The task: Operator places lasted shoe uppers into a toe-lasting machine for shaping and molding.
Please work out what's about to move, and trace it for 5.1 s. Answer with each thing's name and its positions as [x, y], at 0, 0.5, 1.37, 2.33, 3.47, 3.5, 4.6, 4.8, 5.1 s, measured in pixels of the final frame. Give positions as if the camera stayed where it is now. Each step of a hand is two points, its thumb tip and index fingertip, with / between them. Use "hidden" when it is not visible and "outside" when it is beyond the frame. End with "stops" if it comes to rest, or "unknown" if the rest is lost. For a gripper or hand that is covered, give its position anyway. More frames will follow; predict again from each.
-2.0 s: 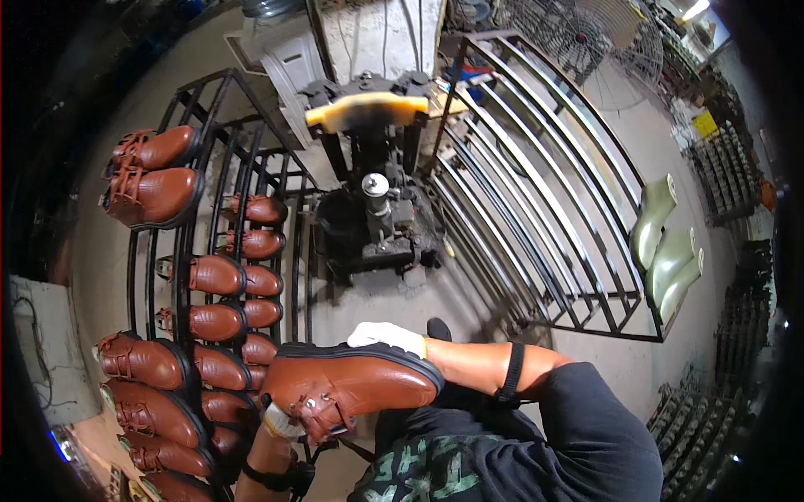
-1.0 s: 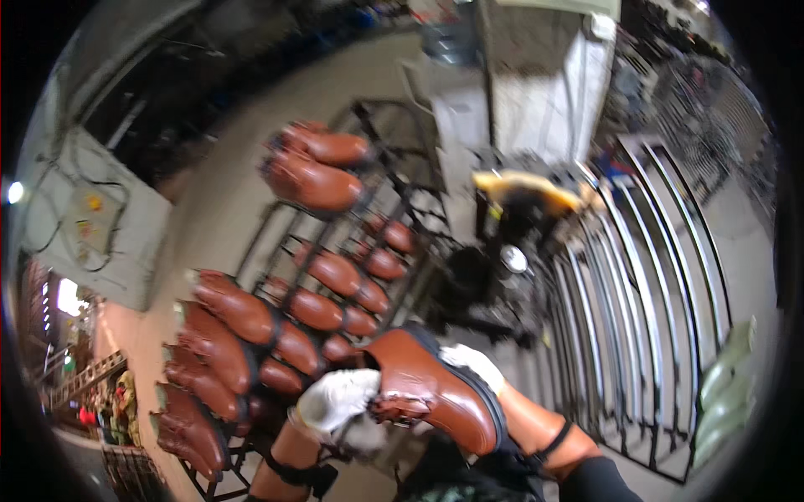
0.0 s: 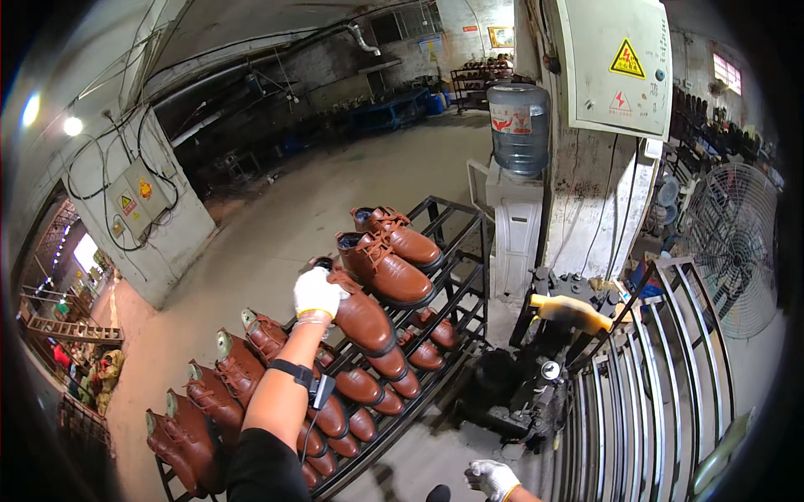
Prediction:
brown leather shoe: [357, 311] [358, 295] stops
brown leather shoe: [268, 339] [268, 339] [541, 438] [529, 383] [545, 409] [544, 411] [549, 430] [532, 427] [543, 430]
left hand: [342, 282]/[328, 278] [288, 325]/[243, 326] [504, 473]/[509, 462] [507, 405]/[505, 397] [548, 380]/[548, 365] [546, 383]/[544, 366] [540, 450]/[546, 447] [530, 453]/[537, 443] [550, 469]/[534, 429]
right hand: [481, 466]/[480, 470] [505, 470]/[503, 474] [559, 425]/[585, 395] [554, 367]/[582, 339] [561, 381]/[569, 363] [558, 386]/[567, 367] [533, 383]/[565, 356] [534, 375]/[553, 363] [540, 403]/[562, 376]

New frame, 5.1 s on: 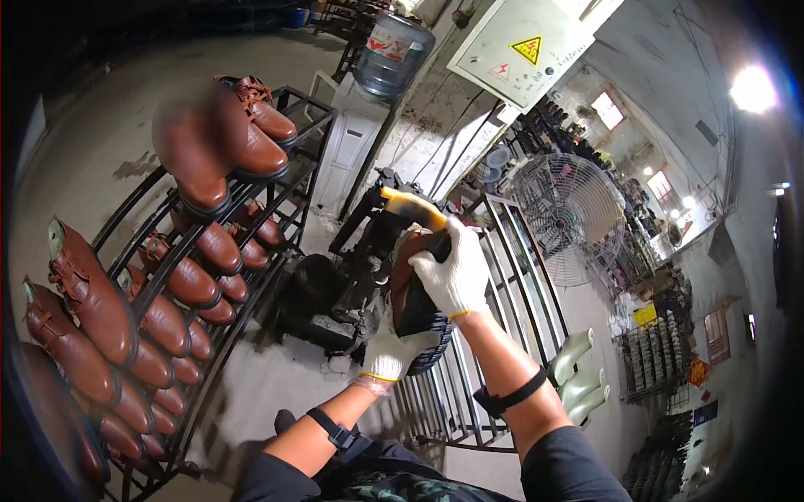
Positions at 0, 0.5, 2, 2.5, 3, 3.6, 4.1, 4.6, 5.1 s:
brown leather shoe: [418, 295] [442, 333] [137, 210] stops
brown leather shoe: [94, 299] [94, 299] [94, 299] [94, 299] [94, 299] [285, 322] [428, 271] [425, 251] [418, 242]
green plastic shoe last: hidden [422, 263] [459, 266] [534, 297] [551, 310] [567, 322] stops
left hand: [434, 338]/[398, 303] [443, 382]/[430, 352] [360, 281]/[347, 274] [505, 322]/[496, 301] [63, 263]/[31, 278] [252, 321]/[254, 311] [385, 321]/[370, 323] [389, 244]/[393, 240] [389, 276]/[385, 272]
right hand: [423, 256]/[445, 227] [431, 335]/[452, 303] [446, 249]/[465, 214] [540, 278]/[544, 279] [536, 284]/[541, 266] [312, 293]/[323, 265] [447, 250]/[458, 234] [429, 223]/[462, 195] [442, 241]/[463, 202]

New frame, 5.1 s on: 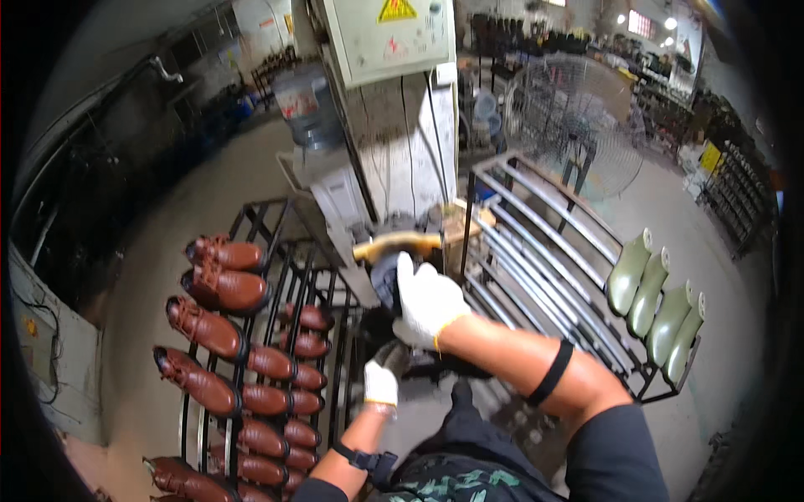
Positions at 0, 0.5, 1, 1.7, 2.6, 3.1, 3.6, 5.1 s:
brown leather shoe: [408, 301] [400, 329] [399, 310] [400, 344] [421, 336] [395, 455] [357, 491] [178, 442]
green plastic shoe last: hidden hidden hidden hidden hidden [420, 346] [420, 346] [456, 308]
left hand: [398, 345]/[398, 338] [381, 319]/[391, 321] [385, 321]/[392, 324] [403, 361]/[403, 352] [415, 300]/[411, 283] [384, 442]/[378, 424] [347, 499]/[347, 477] [459, 376]/[454, 361]
right hand: [405, 312]/[411, 256] [393, 331]/[404, 320] [392, 328]/[417, 316] [425, 365]/[419, 362] [430, 369]/[449, 335] [426, 477]/[420, 449] outside/[371, 456] [453, 316]/[469, 278]

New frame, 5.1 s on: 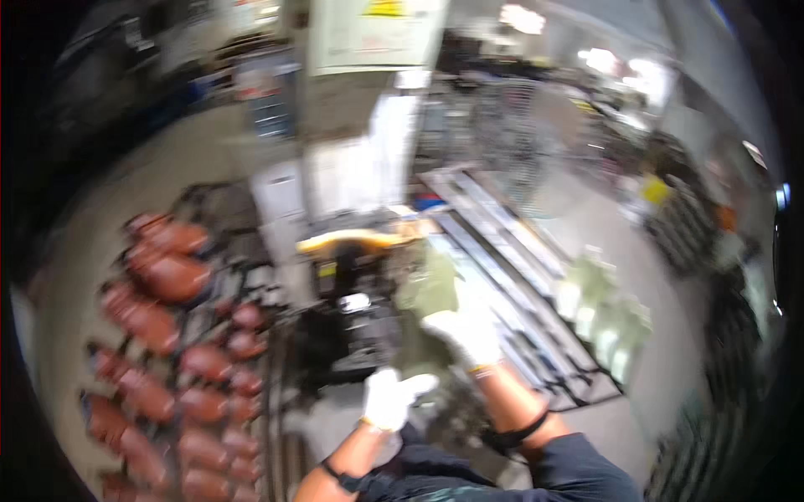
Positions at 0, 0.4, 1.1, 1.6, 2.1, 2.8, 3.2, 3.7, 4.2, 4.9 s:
brown leather shoe: [126, 439] [126, 439] [142, 423] [141, 394] stops
brown leather shoe: [140, 474] [140, 474] [140, 474] [143, 490] [359, 384] [390, 314] [399, 326] [391, 337] [394, 324] [387, 357]
green plastic shoe last: [430, 314] [570, 270] stops
left hand: [436, 381]/[430, 365] [352, 402]/[334, 379] [160, 433]/[126, 433] [128, 488]/[123, 487] [343, 440]/[340, 425] [332, 370]/[325, 358] [377, 313]/[370, 298] [373, 324]/[366, 301] [392, 371]/[376, 364] [397, 380]/[360, 343]
right hand: [439, 319]/[457, 284] [557, 255]/[559, 265] [384, 387]/[376, 365] [298, 476]/[285, 450] [332, 380]/[352, 334] [364, 299]/[387, 250] [383, 304]/[380, 297] [382, 315]/[381, 295] [391, 360]/[390, 354] [350, 310]/[367, 297]

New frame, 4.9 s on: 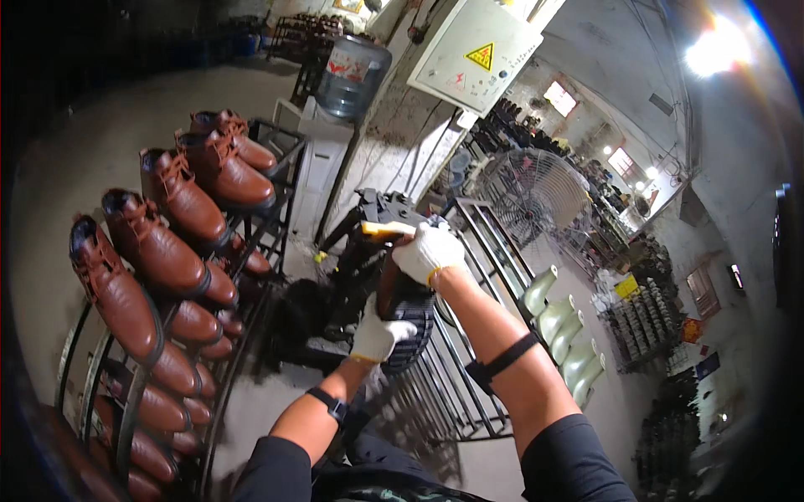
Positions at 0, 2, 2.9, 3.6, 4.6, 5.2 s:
brown leather shoe: [404, 307] [78, 360] stops
brown leather shoe: hidden hidden hidden [291, 340] [409, 276] [400, 288]
green plastic shoe last: hidden [466, 273] [505, 273] [527, 273] stops
left hand: [413, 329]/[375, 295] [467, 302]/[471, 308] unknown
right hand: [408, 244]/[416, 241] [488, 259]/[485, 249] unknown

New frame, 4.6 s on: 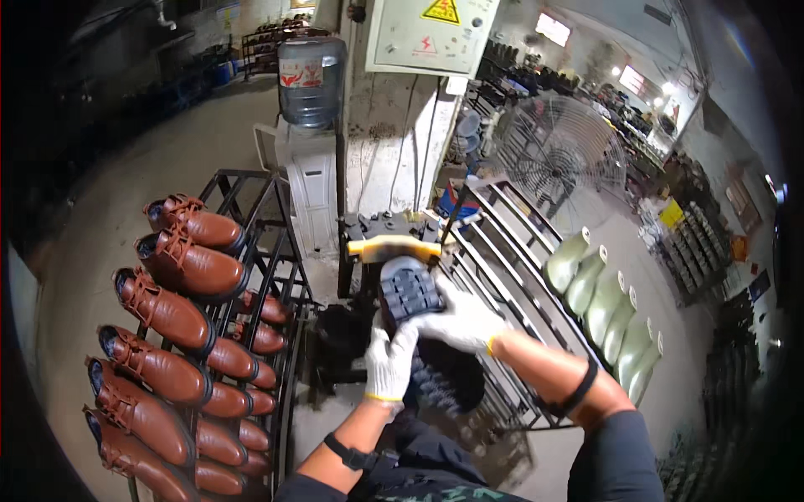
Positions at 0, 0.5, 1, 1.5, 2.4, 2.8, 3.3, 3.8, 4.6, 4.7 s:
brown leather shoe: [425, 329] [414, 353] [406, 354] [410, 344] [366, 491] outside outside [135, 499] [135, 499] hidden
brown leather shoe: hidden hidden hidden hidden hidden hidden hidden hidden [302, 427] [318, 408]
green plastic shoe last: hidden hidden hidden hidden [377, 360] [377, 360] [377, 360] [377, 360] [495, 302] [493, 331]
left hand: [400, 328]/[396, 314] [402, 325]/[397, 307] [406, 383]/[406, 370] [422, 377]/[398, 339] outside/[324, 480] outside unknown
right hand: [415, 325]/[433, 282] [415, 336]/[418, 324] [425, 383]/[415, 377] [424, 387]/[424, 374] outside/[381, 465] outside outside [314, 468]/[309, 450] [496, 303]/[487, 282] [509, 319]/[498, 312]

